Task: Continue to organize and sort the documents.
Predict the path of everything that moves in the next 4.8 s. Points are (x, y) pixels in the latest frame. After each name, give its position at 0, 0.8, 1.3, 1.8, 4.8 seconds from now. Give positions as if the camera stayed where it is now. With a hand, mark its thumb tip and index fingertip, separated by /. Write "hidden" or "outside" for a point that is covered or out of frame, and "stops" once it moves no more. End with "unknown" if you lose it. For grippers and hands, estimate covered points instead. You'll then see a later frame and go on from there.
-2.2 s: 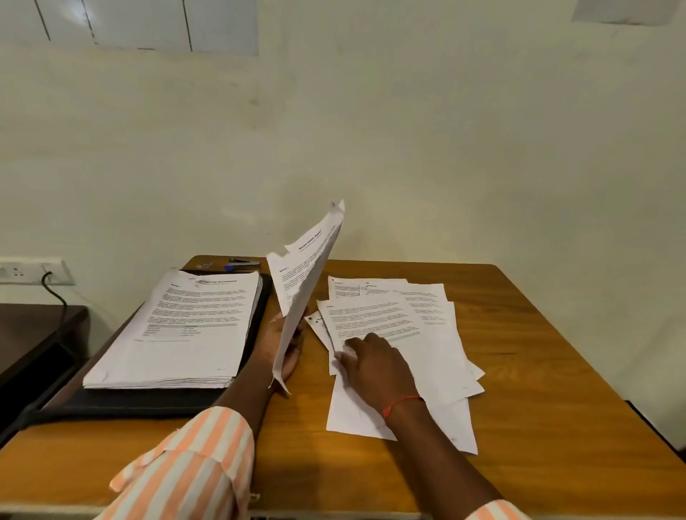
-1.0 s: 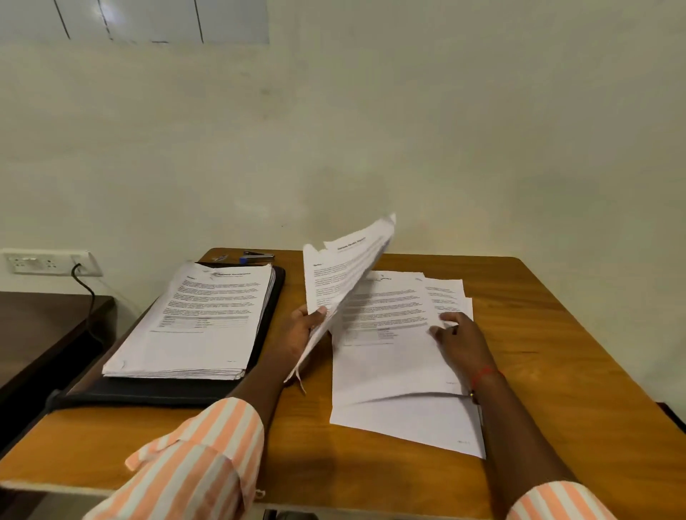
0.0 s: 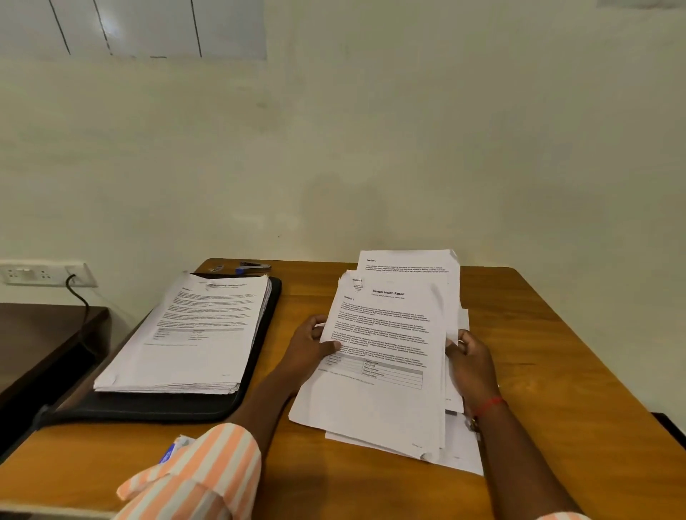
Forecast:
stack of printed report pages: (375, 361) (376, 343) (391, 272) (391, 291) hidden
left hand: (342, 347)/(332, 324) (334, 333)/(333, 321) (347, 274)/(340, 258) (347, 295)/(334, 280) unknown
right hand: (442, 337)/(438, 332) (430, 337)/(421, 328) (431, 293)/(433, 274) (423, 311)/(428, 295) (458, 346)/(479, 329)

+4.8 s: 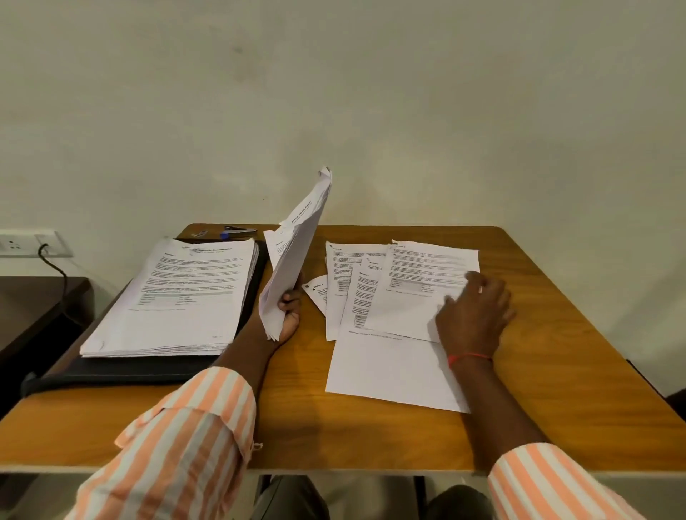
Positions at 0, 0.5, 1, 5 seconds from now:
stack of printed report pages: hidden hidden (312, 250) (297, 242)
printed sheet with crumpled edge: (422, 292) (494, 310) stops
printed sheet with table: (362, 295) (363, 281) (354, 282) (389, 270)
right hand: (447, 302)/(467, 285) (318, 325)/(344, 305) (346, 316)/(358, 290) (429, 286)/(425, 278)

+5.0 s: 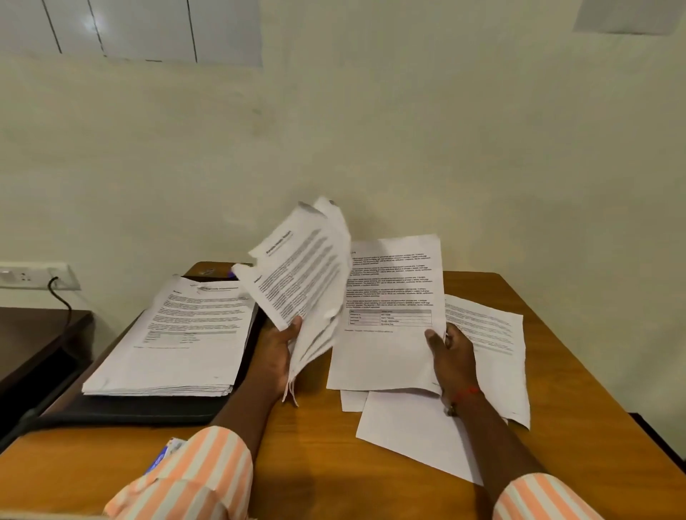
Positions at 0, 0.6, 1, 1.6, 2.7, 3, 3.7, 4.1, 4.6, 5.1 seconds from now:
stack of printed report pages: (302, 284) (353, 324) (362, 314) (379, 307) (392, 301) (396, 297) (380, 304) (388, 291) (394, 293) (399, 296)
printed sheet with table: (390, 313) (413, 313) hidden hidden hidden hidden hidden hidden hidden hidden
left hand: (302, 323)/(313, 317) (323, 331)/(322, 317) (330, 313)/(309, 283) (305, 286)/(322, 292) (325, 272)/(325, 274) (322, 277)/(321, 278) (322, 278)/(325, 276) (334, 271)/(329, 266) (345, 271)/(325, 267) (316, 256)/(324, 277)
right hand: (429, 331)/(425, 323) (418, 330)/(409, 325) (412, 327)/(410, 317) (420, 320)/(423, 304) (434, 319)/(437, 306) (440, 318)/(443, 306) (423, 321)/(428, 309) (429, 310)/(433, 299) (434, 314)/(439, 299) (438, 316)/(442, 302)

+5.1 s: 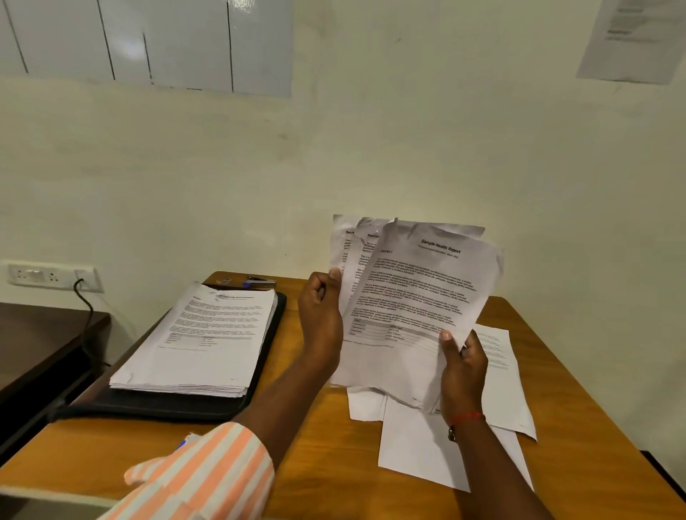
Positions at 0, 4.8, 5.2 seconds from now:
stack of printed report pages: (409, 311) (346, 322) (390, 360)
printed sheet with crumpled edge: (504, 377) (416, 350) hidden
left hand: (335, 270)/(341, 289) (347, 343)/(353, 343) (354, 336)/(356, 333)
right hand: (445, 332)/(449, 320) (442, 364)/(450, 346) (446, 353)/(437, 346)

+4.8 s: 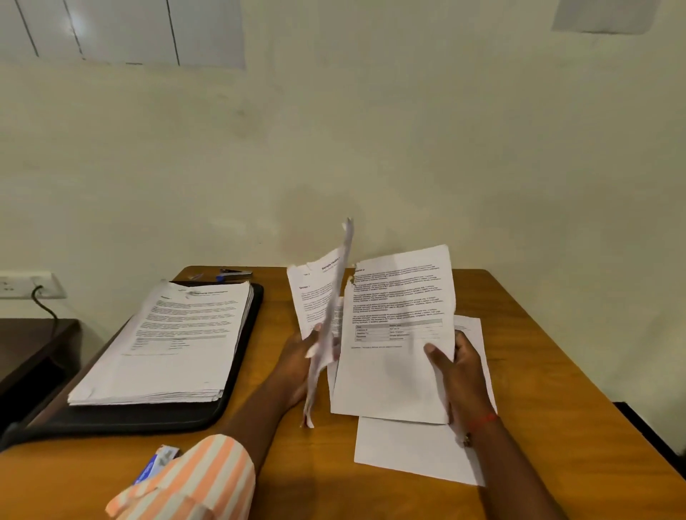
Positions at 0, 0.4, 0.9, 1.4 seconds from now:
stack of printed report pages: (324, 311) (371, 347) (384, 286) (371, 319)
left hand: (325, 333)/(333, 331) (333, 325)/(334, 321) (337, 276)/(331, 260) (314, 279)/(312, 277)
right hand: (424, 346)/(431, 327) (427, 335)/(418, 328) (422, 312)/(429, 295) (409, 314)/(420, 298)

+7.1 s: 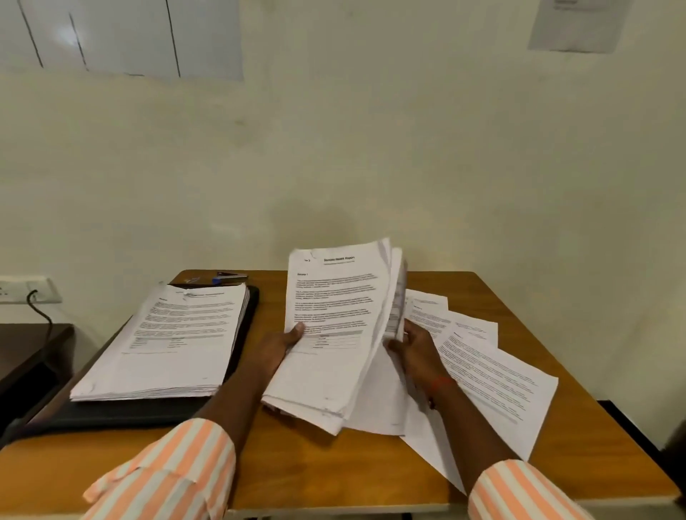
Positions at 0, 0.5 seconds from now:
printed sheet with table: (384, 370) (371, 340)
right hand: (383, 338)/(381, 323) (401, 345)/(399, 328)

